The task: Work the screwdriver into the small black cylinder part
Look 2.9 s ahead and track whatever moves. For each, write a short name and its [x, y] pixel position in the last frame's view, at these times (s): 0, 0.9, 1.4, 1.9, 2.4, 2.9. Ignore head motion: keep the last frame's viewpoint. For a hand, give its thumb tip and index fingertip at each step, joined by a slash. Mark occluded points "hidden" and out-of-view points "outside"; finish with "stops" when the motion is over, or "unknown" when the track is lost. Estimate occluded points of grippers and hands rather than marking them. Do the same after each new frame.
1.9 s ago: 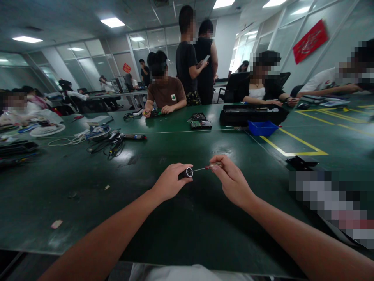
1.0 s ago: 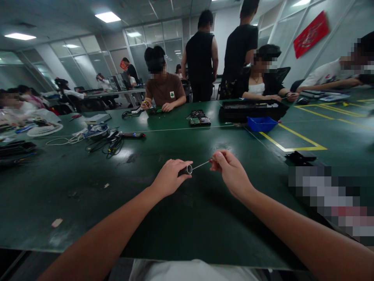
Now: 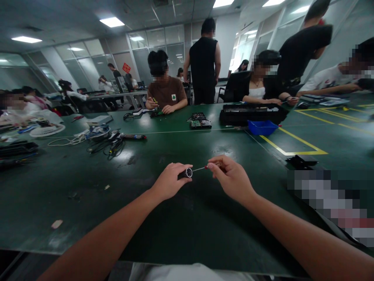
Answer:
small black cylinder with silver rim: [186, 173] [187, 173] [187, 174] [186, 173] [181, 166] hidden
red-handled screwdriver: [207, 167] [208, 164] [212, 163] [211, 165] [214, 162] [217, 162]
left hand: [190, 179]/[193, 166] [191, 178]/[194, 166] [190, 179]/[193, 167] [190, 179]/[193, 168] [185, 169]/[186, 159] [198, 181]/[199, 174]
right hand: [208, 164]/[208, 166] [214, 157]/[210, 160] [218, 154]/[214, 159] [216, 157]/[213, 162] [213, 160]/[212, 155] [210, 163]/[208, 161]

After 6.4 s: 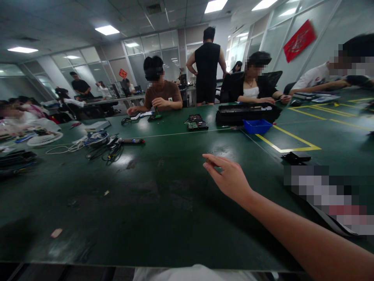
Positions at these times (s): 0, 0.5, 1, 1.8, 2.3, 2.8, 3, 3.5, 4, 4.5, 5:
small black cylinder with silver rim: hidden hidden [44, 169] [193, 174] [188, 175] stops
red-handled screwdriver: hidden hidden hidden [216, 167] [206, 166] [206, 170] [207, 172] [205, 170] [214, 164] [208, 169] [207, 169]
right hand: [207, 164]/[201, 155] [206, 165]/[202, 155] [206, 165]/[202, 156] [218, 158]/[217, 160] [212, 163]/[210, 161] [210, 169]/[206, 168] [211, 166]/[204, 166] [210, 168]/[205, 160] [221, 151]/[216, 159] [213, 163]/[210, 165] [210, 166]/[209, 167]

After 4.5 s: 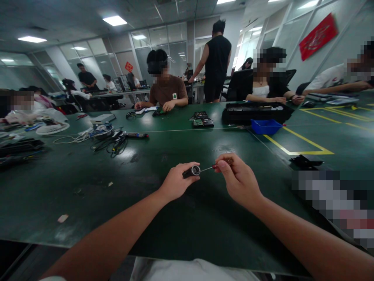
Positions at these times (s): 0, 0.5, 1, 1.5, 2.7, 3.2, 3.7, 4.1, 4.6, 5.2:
right hand: [219, 160]/[216, 163] [216, 163]/[215, 165] [215, 163]/[212, 165] [216, 164]/[210, 160] [219, 158]/[215, 159] [224, 153]/[219, 157] [217, 160]/[215, 161] [218, 160]/[215, 160] [214, 161]/[214, 163] [218, 161]/[211, 155]

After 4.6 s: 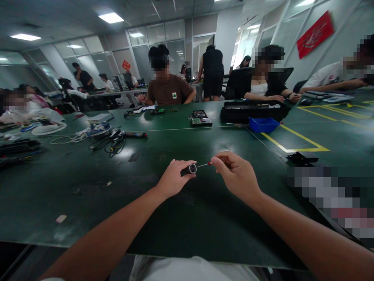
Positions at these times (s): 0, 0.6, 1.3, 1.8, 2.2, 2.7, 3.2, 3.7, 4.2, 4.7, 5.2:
red-handled screwdriver: [209, 164] [210, 165] [217, 158] [212, 160] [212, 160] [210, 165] [209, 166] [210, 165] [210, 162] [214, 159] [211, 162]
right hand: [212, 159]/[212, 161] [216, 159]/[209, 154] [224, 148]/[220, 155] [219, 152]/[215, 156] [216, 153]/[215, 158] [210, 159]/[218, 168] [213, 161]/[208, 163] [215, 160]/[209, 156] [216, 157]/[213, 157] [220, 151]/[216, 156] [215, 155]/[212, 159]

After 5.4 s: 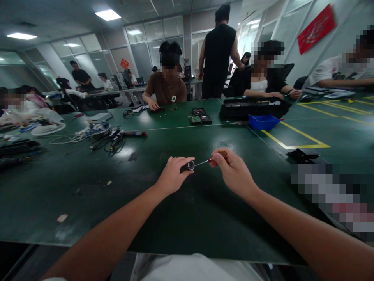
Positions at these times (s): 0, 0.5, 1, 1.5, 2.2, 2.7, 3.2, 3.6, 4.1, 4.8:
right hand: [213, 153]/[211, 157] [214, 153]/[211, 157] [212, 155]/[211, 158] [213, 156]/[209, 161] [216, 152]/[213, 154] [218, 151]/[215, 154] [212, 155]/[216, 160] [213, 153]/[218, 160] [215, 151]/[218, 158] [211, 157]/[209, 161]

